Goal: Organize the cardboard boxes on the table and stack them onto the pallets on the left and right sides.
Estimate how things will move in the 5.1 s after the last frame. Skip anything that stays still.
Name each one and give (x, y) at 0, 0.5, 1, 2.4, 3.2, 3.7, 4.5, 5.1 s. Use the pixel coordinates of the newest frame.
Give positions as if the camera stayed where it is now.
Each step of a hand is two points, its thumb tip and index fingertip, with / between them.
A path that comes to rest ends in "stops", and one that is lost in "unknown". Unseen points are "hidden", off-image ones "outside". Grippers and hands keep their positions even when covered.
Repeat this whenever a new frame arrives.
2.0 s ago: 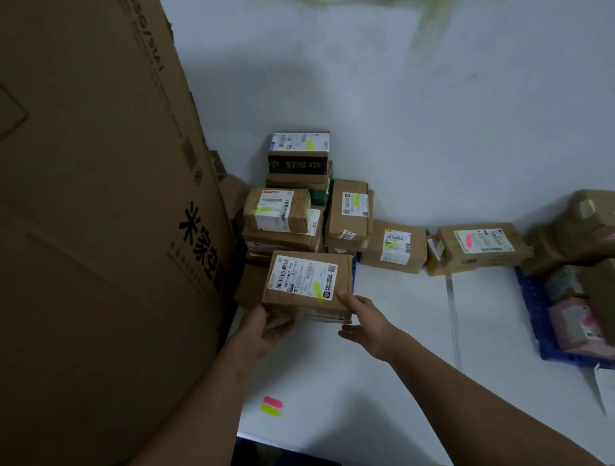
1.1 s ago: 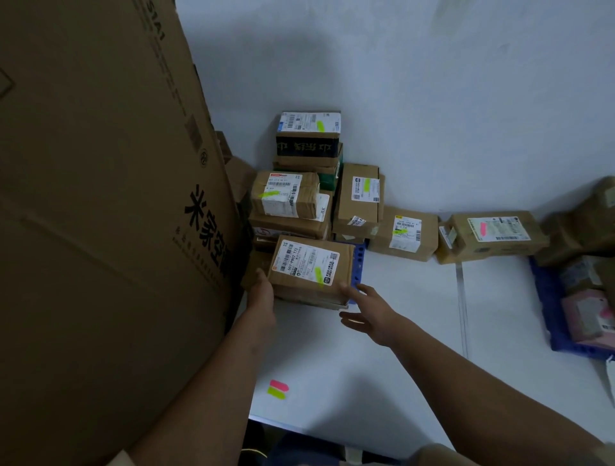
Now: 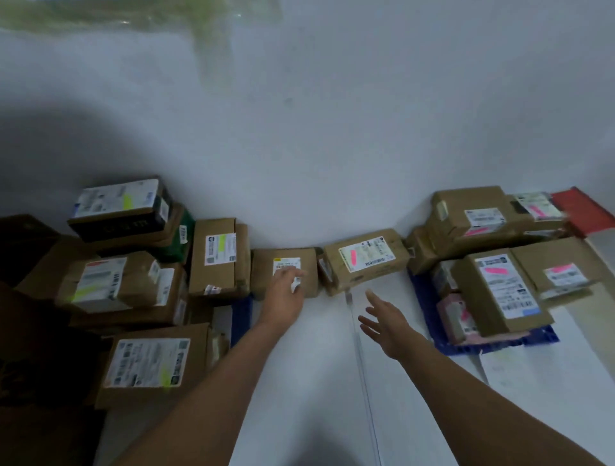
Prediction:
long cardboard box with pink sticker: (366, 257) (366, 257) (369, 271) (537, 255) (521, 256) (515, 265) stops
small cardboard box with pink sticker: (327, 273) (327, 273) (327, 273) (327, 273) (327, 273) (327, 273) (342, 268) (340, 280)
left hand: (297, 287)/(305, 277) (300, 281)/(304, 277) (308, 285)/(313, 282) (444, 265)/(449, 264) (420, 273)/(424, 270) (368, 311)/(372, 313) (306, 286)/(309, 285) (310, 287)/(314, 284)
right hand: (365, 294)/(367, 301) (362, 263)/(364, 276) (370, 276)/(369, 281) (558, 256)/(552, 278) (546, 262)/(553, 284) (470, 289)/(480, 290) (350, 288)/(344, 257) (348, 287)/(341, 254)

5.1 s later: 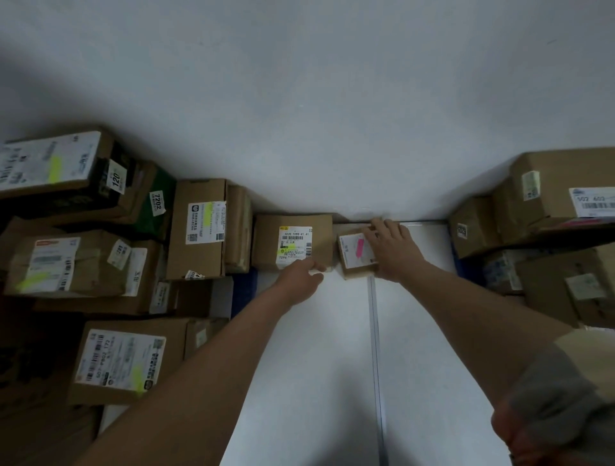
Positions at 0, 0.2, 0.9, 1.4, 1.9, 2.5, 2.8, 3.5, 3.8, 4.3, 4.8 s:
small cardboard box with pink sticker: (363, 250) (365, 268) (412, 292) (597, 196) outside outside outside stops
cardboard box with yellow-cornered label and yellow sticker: (293, 243) (293, 243) (293, 243) (293, 243) (293, 243) (293, 243) (293, 243) (293, 243) (296, 247) (322, 266) (329, 304)
left hand: (319, 271)/(326, 266) (322, 278)/(328, 272) (373, 278)/(369, 259) (471, 246)/(468, 220) (500, 223)/(499, 202) (479, 260)/(475, 237) (348, 314)/(345, 295) (283, 283)/(285, 250) (281, 282)/(291, 252) (290, 293)/(293, 257) (298, 315)/(295, 278)
right hand: (370, 268)/(366, 226) (368, 294)/(370, 246) (402, 324)/(450, 276) outside outside (563, 224)/outside (365, 297)/(394, 236) (328, 289)/(338, 254) (320, 269)/(331, 235) (332, 308)/(337, 249) (340, 347)/(345, 283)

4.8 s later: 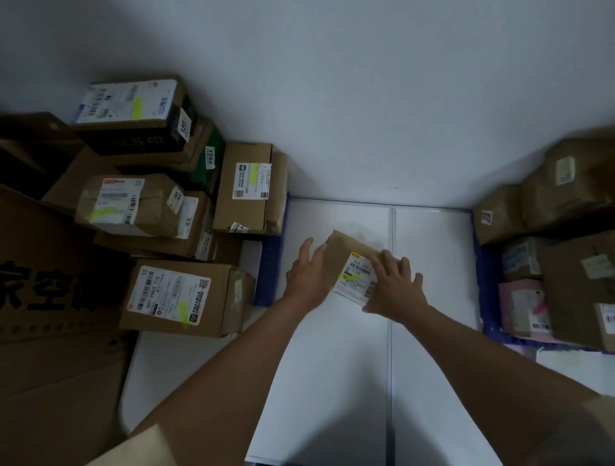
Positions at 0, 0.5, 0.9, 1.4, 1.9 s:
cardboard box with yellow-cornered label and yellow sticker: (354, 271) (356, 305) (345, 246) (252, 198) (233, 184)
left hand: (325, 277)/(324, 244) (313, 301)/(316, 265) (283, 248)/(282, 213) (149, 210)/(155, 183) (160, 204)/(168, 174)
right hand: (361, 312)/(370, 254) (353, 337)/(393, 289) (340, 290)/(399, 240) (240, 223)/(317, 185) (217, 188)/(289, 171)

